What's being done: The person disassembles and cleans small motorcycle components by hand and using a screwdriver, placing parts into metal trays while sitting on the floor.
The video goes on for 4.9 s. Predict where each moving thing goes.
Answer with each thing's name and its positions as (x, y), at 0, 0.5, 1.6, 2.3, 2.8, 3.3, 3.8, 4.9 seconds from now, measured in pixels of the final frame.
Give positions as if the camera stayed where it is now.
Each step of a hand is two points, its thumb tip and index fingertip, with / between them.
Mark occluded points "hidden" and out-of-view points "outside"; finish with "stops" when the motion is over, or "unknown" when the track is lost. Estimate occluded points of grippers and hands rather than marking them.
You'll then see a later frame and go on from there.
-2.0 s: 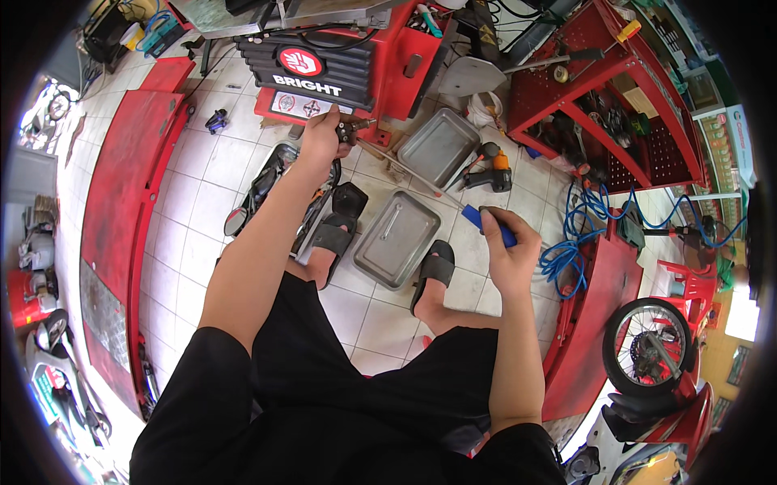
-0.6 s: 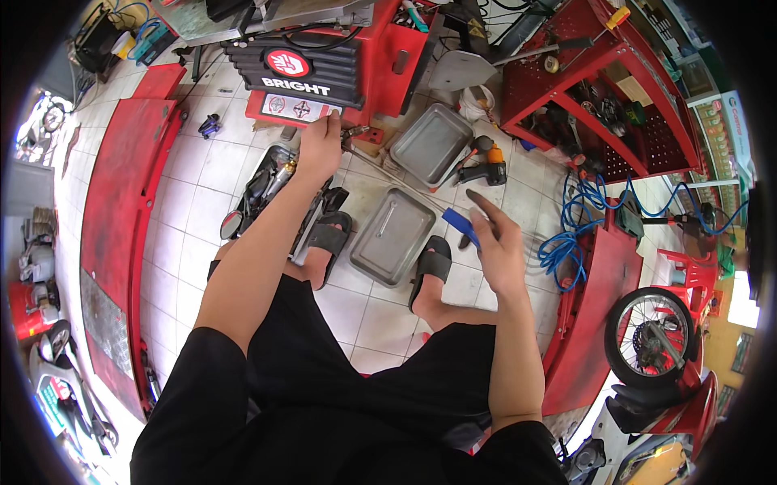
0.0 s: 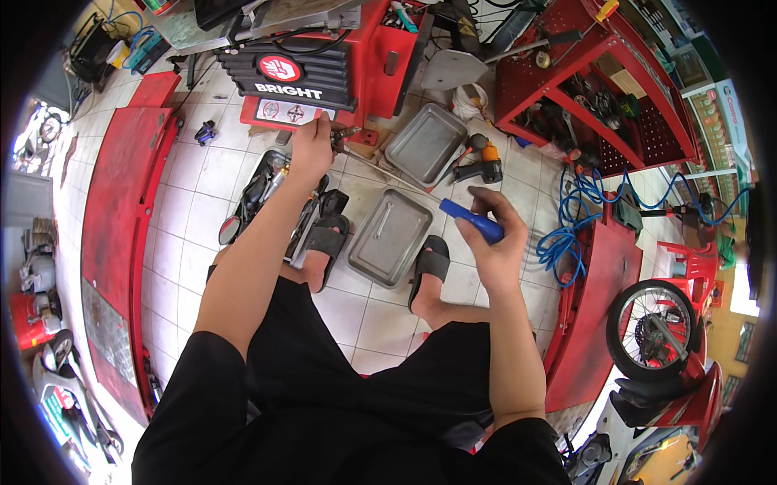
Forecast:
long blue-handled screwdriver: (437, 201) (437, 200) (441, 201) (444, 202) (443, 208) (461, 187) (422, 162) (429, 157)
black brake master cylinder assembly with reservoir: (335, 142) (335, 143) (337, 142) (338, 144) (337, 143) (342, 148) (400, 207) (402, 194)
left hand: (324, 114)/(342, 132) (324, 114)/(342, 132) (327, 115)/(346, 133) (329, 117)/(347, 134) (330, 116)/(348, 134) (339, 116)/(361, 133) (404, 165)/(419, 178) (401, 156)/(420, 167)
right hand: (473, 208)/(475, 186) (472, 208)/(469, 192) (475, 215)/(478, 188) (474, 223)/(480, 190) (470, 218)/(478, 190) (464, 220)/(474, 215) (409, 193)/(421, 186) (414, 191)/(426, 177)

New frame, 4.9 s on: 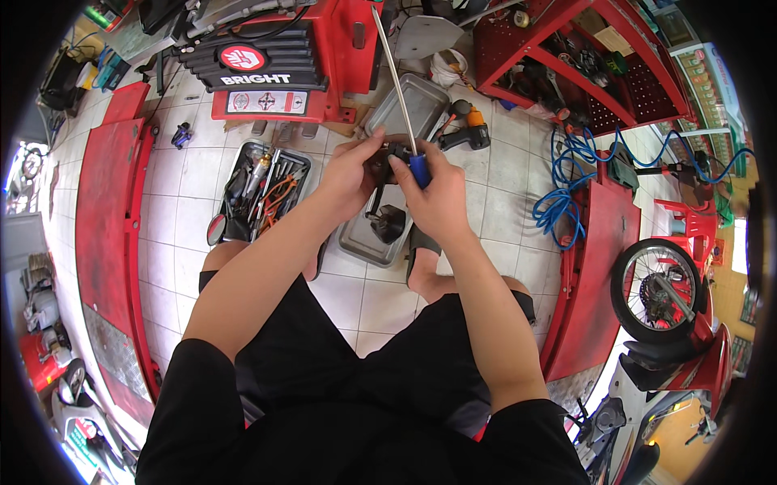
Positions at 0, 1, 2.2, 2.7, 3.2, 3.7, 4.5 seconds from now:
long blue-handled screwdriver: (408, 127) (410, 123) (412, 122) (413, 122) (410, 126) (386, 135) (427, 128)
black brake master cylinder assembly with reservoir: (384, 170) (386, 168) (385, 162) (387, 162) (384, 164) (381, 171) (418, 159)
left hand: (378, 130)/(400, 139) (376, 142)/(382, 137) (373, 140)/(379, 133) (371, 137)/(379, 134) (361, 129)/(377, 133) (374, 138)/(385, 144) (373, 182)/(384, 189)
right hand: (396, 164)/(408, 149) (395, 160)/(406, 152) (393, 158)/(405, 151) (393, 155)/(403, 145) (389, 161)/(402, 143) (377, 176)/(393, 151) (408, 166)/(417, 149)

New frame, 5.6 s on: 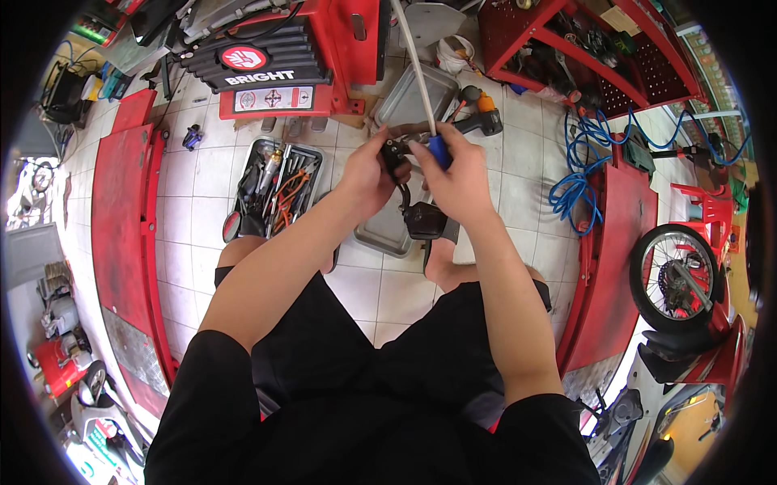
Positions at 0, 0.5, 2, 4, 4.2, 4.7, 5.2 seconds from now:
long blue-handled screwdriver: (429, 112) (387, 131) (367, 136) (477, 113) (493, 106) (520, 130) (473, 112)
black brake master cylinder assembly with reservoir: (396, 164) (397, 168) (392, 163) (312, 150) (308, 189) hidden hidden
small black component: hidden hidden hidden (457, 119) (471, 112) (500, 116) (460, 100)
left hand: (384, 128)/(410, 131) (393, 129)/(414, 130) (382, 129)/(402, 131) (311, 104)/(320, 112) (333, 160)/(326, 164) (322, 178)/(314, 174) (322, 185)/(314, 182)
right hand: (415, 151)/(423, 133) (402, 158)/(409, 146) (397, 171)/(400, 141) (450, 122)/(453, 120) (460, 110)/(457, 111) (501, 111)/(487, 118) (457, 103)/(458, 104)

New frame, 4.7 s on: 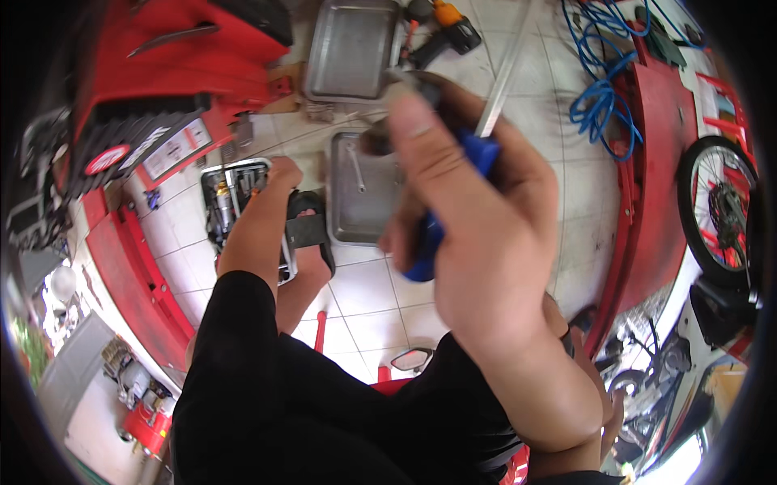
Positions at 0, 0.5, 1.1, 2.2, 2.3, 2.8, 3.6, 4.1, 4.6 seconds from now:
long blue-handled screwdriver: (489, 119) (365, 99) (302, 76) (256, 145) (254, 148) (301, 133) (376, 133) (422, 196) (340, 131)
black brake master cylinder assembly with reservoir: hidden hidden hidden (224, 203) (218, 212) (239, 211) (251, 201) (168, 171) (213, 163)
small metal fitting: hidden hidden hidden hidden hidden hidden (341, 124) (378, 184) (378, 184)
small black component: (419, 97) (297, 121) hidden (258, 177) (252, 178) (284, 161) hidden hidden (324, 127)
left hand: (290, 173)/(281, 171) (296, 177)/(287, 176) (349, 180)/(342, 173) (244, 186)/(252, 167) (230, 187)/(241, 161) (267, 195)/(260, 160) (273, 191)/(263, 170) (172, 151)/(180, 138) (227, 165)/(235, 158)
right hand: (406, 100)/(398, 102) (301, 118)/(318, 104) (273, 133)/(292, 117) (242, 209)/(260, 169) (241, 211)/(256, 169) (248, 190)/(276, 165) (307, 173)/(332, 184) (404, 204)/(410, 213) (325, 139)/(319, 143)

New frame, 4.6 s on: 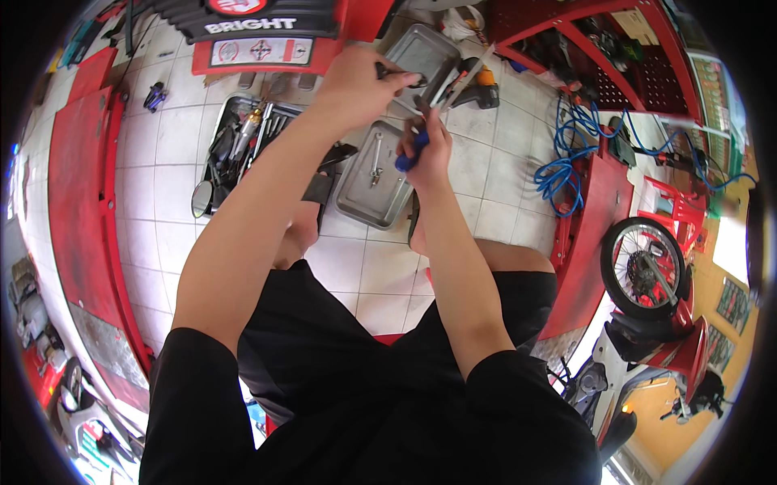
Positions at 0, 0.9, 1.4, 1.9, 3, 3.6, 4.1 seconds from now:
long blue-handled screwdriver: (439, 112) (407, 186) (379, 172) (389, 161) (517, 102) (483, 100) (470, 96)
black brake master cylinder assembly with reservoir: (386, 73) (400, 77) (398, 83) (395, 93) (426, 131) (416, 118) (408, 116)
small metal fitting: (375, 177) (375, 177) (374, 184) (382, 178) (452, 128) (436, 112) (433, 116)
small black component: (421, 104) (407, 197) hidden hidden (401, 181) stops
left hand: (414, 81)/(398, 82) (428, 90)/(404, 72) (440, 99)/(412, 92) (434, 107)/(412, 103) (454, 117)/(434, 114) (439, 109)/(420, 121) (435, 104)/(410, 126)
right hand: (431, 111)/(413, 112) (398, 194)/(402, 201) (369, 184)/(380, 186) (379, 182)/(386, 186) (480, 113)/(462, 119) (462, 94)/(448, 136) (457, 103)/(440, 125)

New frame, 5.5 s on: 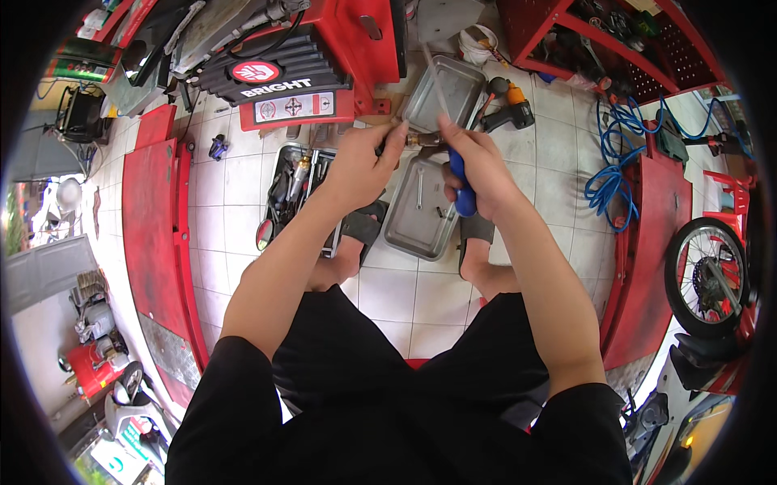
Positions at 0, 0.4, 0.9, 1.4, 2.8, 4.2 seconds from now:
left hand: (405, 130)/(392, 153) (408, 132)/(395, 152) (408, 136)/(399, 149) (407, 136)/(408, 131) stops
right hand: (437, 122)/(429, 144) (437, 122)/(430, 146) (430, 138)/(433, 145) (433, 129)/(435, 154) (435, 135)/(433, 147) (440, 132)/(436, 145)

